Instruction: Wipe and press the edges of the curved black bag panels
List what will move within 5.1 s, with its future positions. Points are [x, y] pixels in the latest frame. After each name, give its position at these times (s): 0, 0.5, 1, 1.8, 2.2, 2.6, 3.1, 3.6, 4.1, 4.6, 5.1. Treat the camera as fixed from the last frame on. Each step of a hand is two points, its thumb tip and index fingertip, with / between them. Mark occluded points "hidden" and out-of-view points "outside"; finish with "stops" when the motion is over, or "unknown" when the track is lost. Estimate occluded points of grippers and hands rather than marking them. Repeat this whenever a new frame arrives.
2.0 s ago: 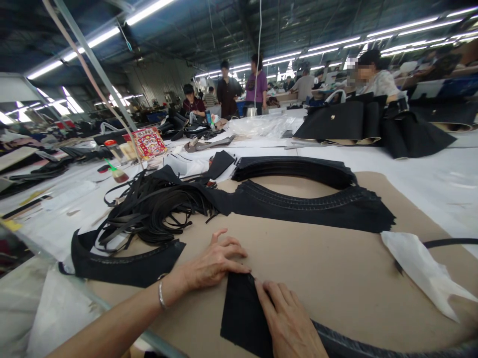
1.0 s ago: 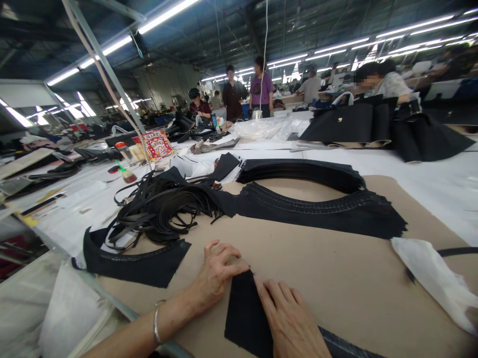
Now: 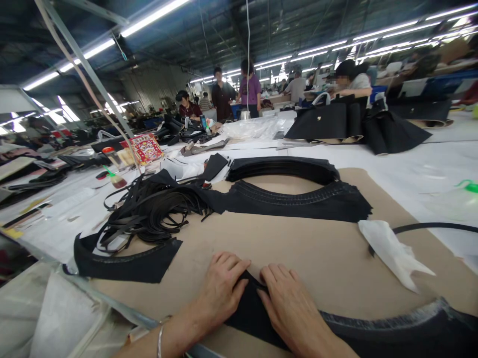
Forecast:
curved black bag panel: [321, 333] [333, 338] [340, 342] [340, 343] [343, 347] [346, 349] [344, 353] [343, 355] [329, 356] outside outside
left hand: [243, 279]/[254, 267] [253, 281]/[267, 291] [253, 292]/[270, 292] [264, 292]/[278, 302] [263, 302]/[282, 306] [264, 308]/[287, 304] [268, 312]/[294, 312] [286, 337]/[312, 325] [278, 319]/[298, 325] [299, 346]/[326, 339] [301, 346]/[329, 339]
right hand: [266, 288]/[259, 284] [276, 294]/[268, 294] [286, 302]/[276, 304] [287, 304]/[279, 304] [300, 316]/[292, 317] [313, 322]/[305, 329] [327, 329]/[320, 340] [333, 334]/[336, 348] [334, 340]/[330, 347] [348, 344]/[351, 357] [370, 350]/outside

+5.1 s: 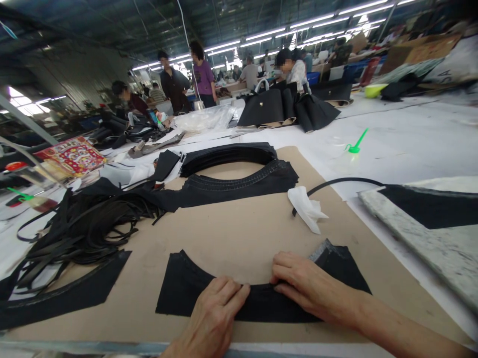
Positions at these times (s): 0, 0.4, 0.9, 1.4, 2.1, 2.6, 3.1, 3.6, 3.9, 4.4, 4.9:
curved black bag panel: [252, 303] [252, 302] [254, 306] [253, 309] [259, 310] [259, 310] [257, 308] [257, 308] [258, 307] [256, 304] [258, 301]
left hand: [231, 303]/[252, 289] [252, 306]/[273, 288] [246, 306]/[265, 297] [260, 303]/[280, 301] [265, 312]/[285, 295] [283, 309]/[302, 295] [278, 312]/[303, 294] [288, 310]/[315, 288] [294, 309]/[318, 292] [303, 306]/[326, 283] [308, 301]/[329, 280]
right hand: [277, 285]/[277, 293] [278, 286]/[279, 292] [287, 291]/[286, 294] [290, 299]/[287, 298] [307, 293]/[308, 304] [311, 295]/[312, 303] [324, 291]/[321, 297] [334, 288]/[331, 295] [339, 288]/[337, 293] [347, 284]/[343, 286] [364, 282]/[343, 282]

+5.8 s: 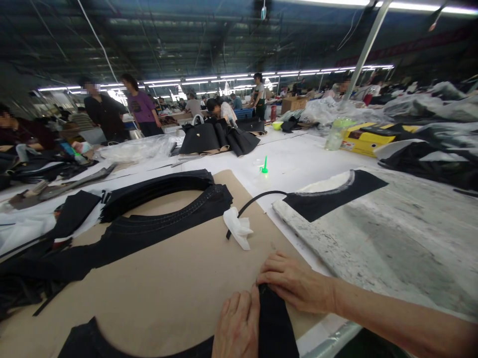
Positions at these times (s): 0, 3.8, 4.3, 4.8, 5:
curved black bag panel: [190, 353] outside outside outside outside
left hand: [243, 311]/[256, 288] outside/[96, 352] outside/[87, 341] outside/[113, 350] outside

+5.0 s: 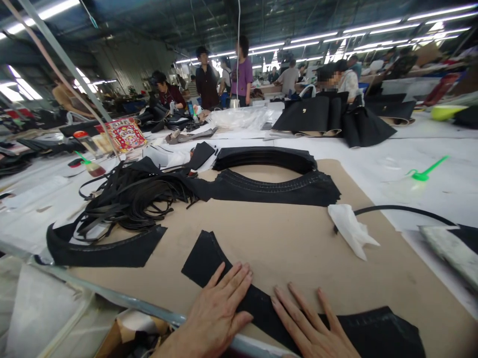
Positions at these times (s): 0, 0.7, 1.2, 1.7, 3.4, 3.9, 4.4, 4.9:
curved black bag panel: [278, 320] [277, 323] [279, 322] [278, 323] [293, 310] [296, 320] [297, 326] [296, 311]
left hand: [247, 312]/[257, 277] [245, 309]/[260, 286] [243, 310]/[260, 286] [242, 309]/[259, 285] [233, 333]/[249, 306] outside/[272, 323] [244, 351]/[254, 321] [261, 352]/[263, 309]
right hand: [282, 351]/[274, 304] [276, 312]/[261, 292] [279, 307]/[265, 301] [279, 304]/[262, 295] unknown

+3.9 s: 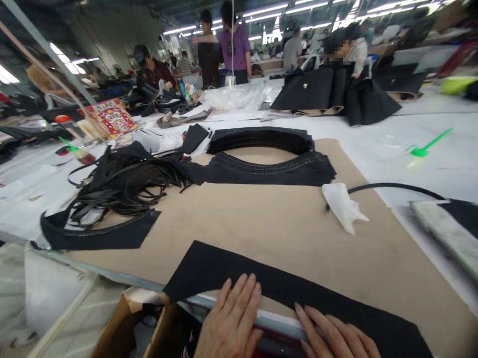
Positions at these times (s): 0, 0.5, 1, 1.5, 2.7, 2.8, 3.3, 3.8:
curved black bag panel: [284, 288] [284, 293] [284, 281] [284, 278] [291, 281] [292, 282] stops
left hand: [259, 323]/[261, 291] [235, 315]/[245, 291] [250, 315]/[252, 280] [277, 314]/[296, 302] [291, 323]/[310, 307] [291, 323]/[308, 308] [291, 322]/[302, 302] [283, 319]/[298, 300]

